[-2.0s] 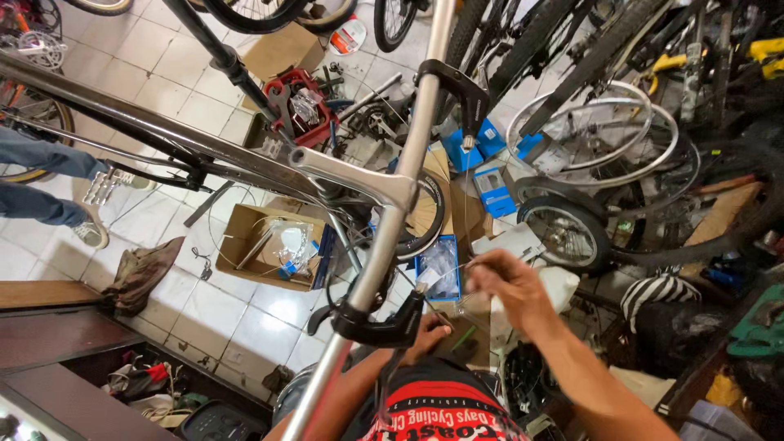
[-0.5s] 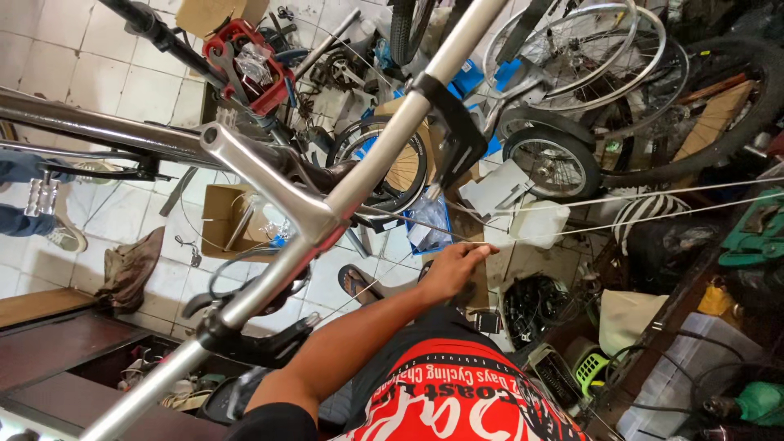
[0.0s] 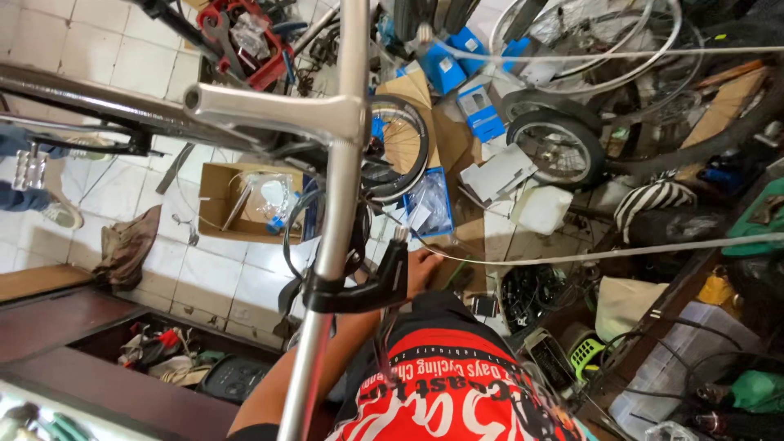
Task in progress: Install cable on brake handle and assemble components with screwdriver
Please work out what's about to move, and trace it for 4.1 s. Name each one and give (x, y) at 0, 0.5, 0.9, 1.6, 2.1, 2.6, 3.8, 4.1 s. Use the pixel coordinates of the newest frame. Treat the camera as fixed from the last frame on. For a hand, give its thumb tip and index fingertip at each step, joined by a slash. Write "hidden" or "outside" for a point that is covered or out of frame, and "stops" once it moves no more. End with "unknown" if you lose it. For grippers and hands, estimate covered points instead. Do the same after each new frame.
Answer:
silver handlebar with stem and brake levers: hidden (317, 153) (300, 214) (202, 250) (160, 231) (160, 231) hidden hidden
thin steel brake cable: hidden (582, 268) (562, 264) (572, 259) (529, 279) (513, 244) hidden hidden
gray cable housing: (404, 229) (408, 230) (416, 228) (411, 218) (407, 218) (407, 220) (426, 221) (429, 221)
left hand: (447, 254)/(445, 257) (467, 265)/(474, 267) (497, 271)/(503, 280) (507, 252)/(511, 269) (491, 246)/(490, 261) (483, 261)/(464, 275) (403, 290)/(394, 288) (399, 285)/(398, 266)

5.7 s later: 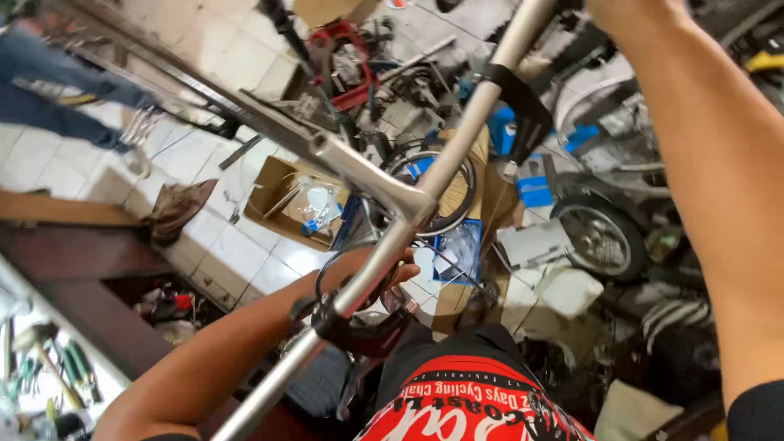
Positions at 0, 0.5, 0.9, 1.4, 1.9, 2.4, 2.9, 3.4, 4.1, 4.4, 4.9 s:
thin steel brake cable: hidden (471, 285) (454, 270) (460, 239) (481, 244) (482, 259) (488, 255) (472, 247) (473, 237) (496, 277) (494, 273)
gray cable housing: hidden hidden hidden (471, 285) (519, 264) (556, 270) (535, 261) (520, 289) (517, 294) (572, 302) (593, 288)
left hand: (419, 268)/(405, 273) (479, 294)/(449, 292) (472, 255)/(452, 258) (506, 202)/(509, 217) (529, 201)/(552, 200) (532, 241)/(557, 209) (531, 240)/(556, 217) (534, 216)/(529, 221) (523, 279)/(512, 273) (582, 309)/(555, 293) (579, 297)/(584, 288)

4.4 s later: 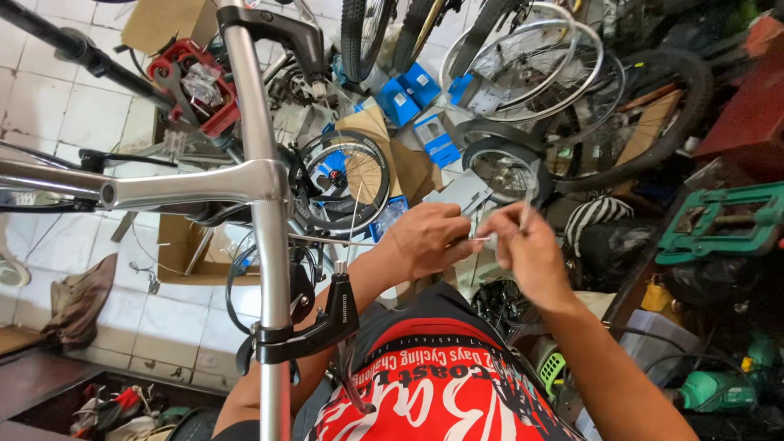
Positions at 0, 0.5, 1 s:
gray cable housing: (484, 238) (492, 220) (497, 221)
left hand: (479, 244)/(454, 238) (468, 234)/(470, 224) (470, 233)/(466, 224)

